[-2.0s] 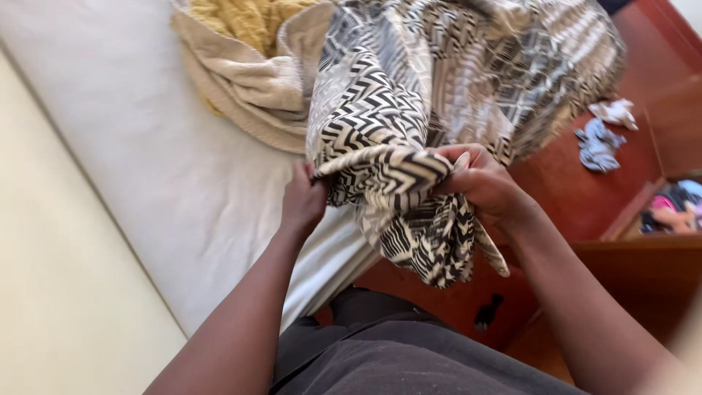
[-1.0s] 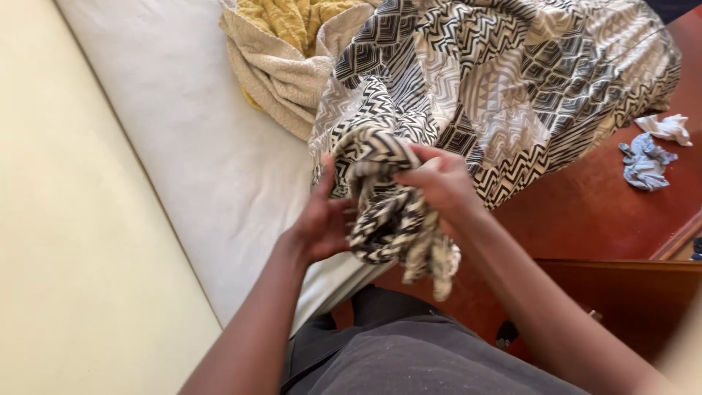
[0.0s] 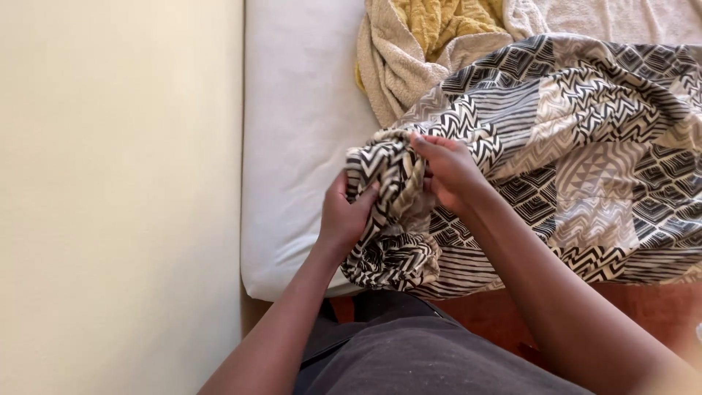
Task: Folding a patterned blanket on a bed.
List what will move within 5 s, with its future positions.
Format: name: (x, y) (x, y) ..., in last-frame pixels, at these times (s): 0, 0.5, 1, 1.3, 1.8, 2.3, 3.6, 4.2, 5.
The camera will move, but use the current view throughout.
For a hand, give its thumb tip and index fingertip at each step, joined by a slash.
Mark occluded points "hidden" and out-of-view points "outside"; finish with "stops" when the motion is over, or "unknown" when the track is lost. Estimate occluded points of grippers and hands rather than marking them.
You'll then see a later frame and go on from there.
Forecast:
black, white and beige patterned blanket: (537, 170) (532, 166) (511, 164) (505, 155) (504, 113) (517, 39) (466, 182) (474, 197) (461, 217)
left hand: (377, 182)/(373, 170) (397, 196)/(380, 173) (365, 223)/(365, 221) (314, 161)/(301, 145) (285, 92)/(289, 90) (226, 40)/(234, 44) (361, 228)/(328, 228) (330, 259)/(341, 257) (274, 291)/(280, 285)
right hand: (414, 138)/(405, 142) (382, 142)/(380, 135) (385, 186)/(395, 187) (392, 133)/(400, 134) (379, 76)/(390, 70) (347, 6)/outside (405, 245)/(418, 229) (378, 238)/(372, 220) (407, 325)/(396, 290)

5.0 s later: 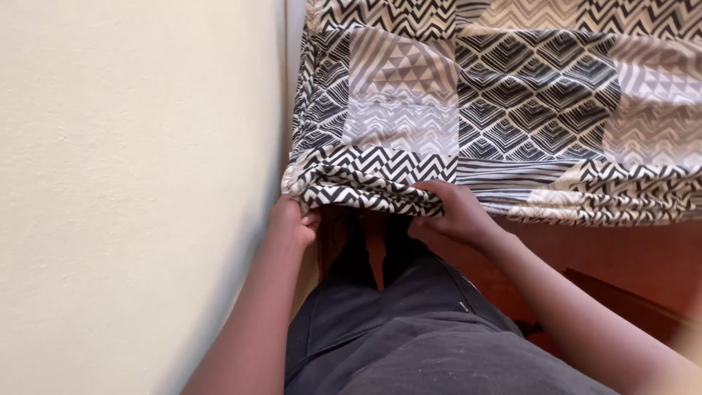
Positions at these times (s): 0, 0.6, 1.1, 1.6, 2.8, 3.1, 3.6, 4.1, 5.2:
black, white and beige patterned blanket: (494, 110) (519, 99) (455, 79) stops
left hand: (297, 190)/(302, 185) (344, 151)/(340, 156) (581, 113)/(576, 120) outside outside outside outside outside outside
right hand: (422, 220)/(414, 188) (495, 178)/(493, 170) outside outside outside outside outside outside outside

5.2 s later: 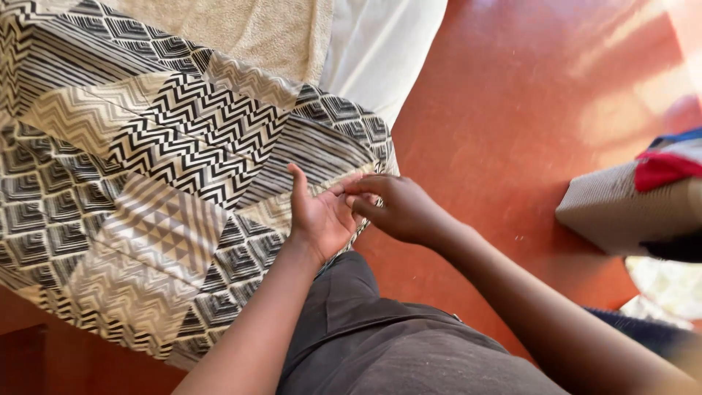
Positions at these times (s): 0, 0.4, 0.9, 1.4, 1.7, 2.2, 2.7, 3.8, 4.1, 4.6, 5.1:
black, white and beige patterned blanket: (170, 176) (170, 176) (170, 176) (243, 207) (249, 202) (278, 200) (297, 191) (380, 89) (417, 92) (451, 33) outside
left hand: (284, 169)/(357, 181) (270, 140)/(321, 144) (288, 156)/(310, 154) (361, 143)/(363, 148) (399, 101)/(369, 137) (429, 128)/(411, 136) (478, 93)/(457, 105) outside/(626, 8) outside outside outside
right hand: (357, 206)/(352, 191) (361, 125)/(360, 128) (359, 128)/(360, 130) (356, 119)/(362, 123) (352, 97)/(363, 109) (467, 120)/(430, 132) (482, 100)/(474, 112) outside outside outside outside

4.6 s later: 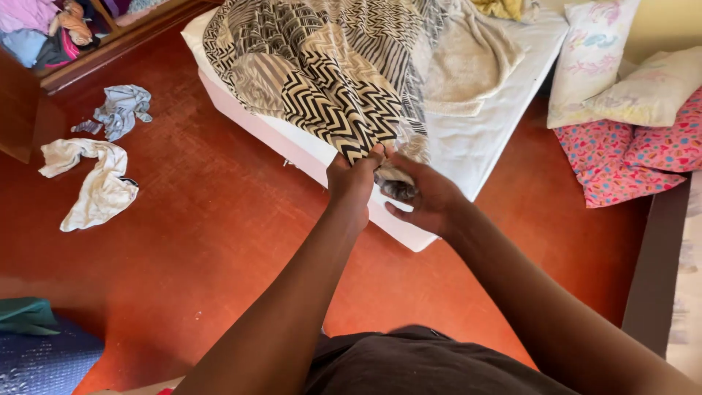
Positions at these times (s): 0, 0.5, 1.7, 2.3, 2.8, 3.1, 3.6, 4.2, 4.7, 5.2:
black, white and beige patterned blanket: (329, 71) (437, 111) (424, 229) (494, 271) outside outside outside outside outside outside
left hand: (380, 150)/(373, 145) (516, 206)/(502, 207) (465, 367)/(455, 343) (485, 382)/(492, 363) outside outside outside outside outside outside
right hand: (395, 153)/(390, 165) (549, 211)/(540, 200) (512, 352)/(482, 340) outside outside outside outside outside outside outside

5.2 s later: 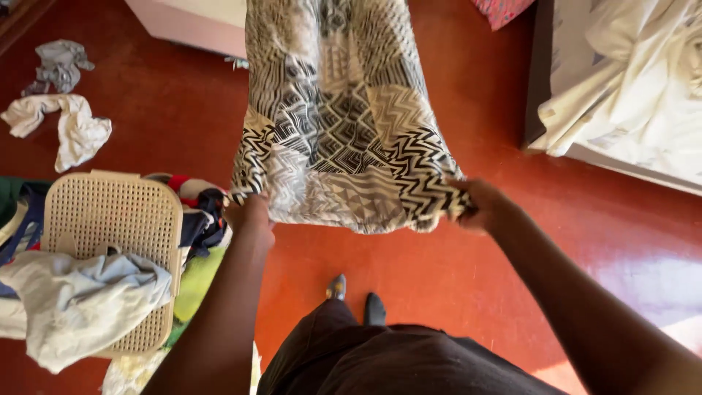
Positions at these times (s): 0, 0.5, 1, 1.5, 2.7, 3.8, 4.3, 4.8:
black, white and beige patterned blanket: (335, 121) (309, 109) (242, 66) (247, 99) outside outside outside outside
left hand: (251, 175)/(236, 160) (213, 201)/(202, 205) (158, 133)/(150, 122) (163, 165)/(154, 154) outside outside outside outside
right hand: (447, 178)/(446, 187) (444, 194)/(452, 197) (415, 131)/(425, 103) (398, 193)/(437, 180) outside outside outside outside

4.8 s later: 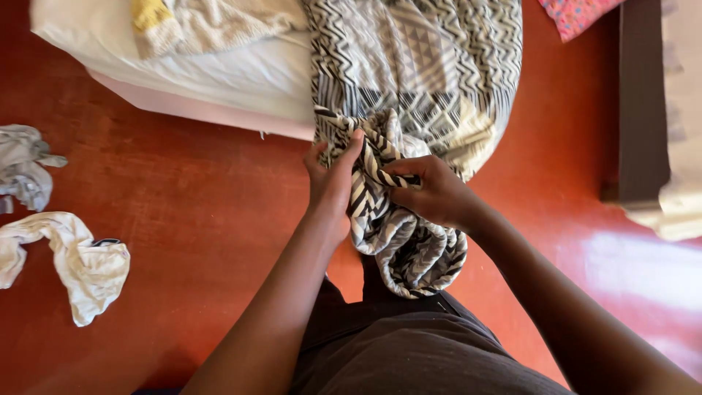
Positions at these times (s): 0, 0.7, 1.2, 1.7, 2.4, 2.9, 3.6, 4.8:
black, white and beige patterned blanket: (411, 110) (435, 207) (435, 295) (427, 307) (437, 234) (468, 124) outside outside
left hand: (359, 136)/(336, 145) (417, 256)/(404, 264) (360, 371)/(359, 354) (335, 377)/(340, 357) (282, 278)/(287, 261) (345, 203)/(365, 190) outside outside
right hand: (394, 198)/(386, 172) (431, 303)/(421, 282) (491, 364)/(491, 329) (546, 375)/(524, 355) (627, 346)/(618, 332) (625, 217)/(616, 206) outside outside

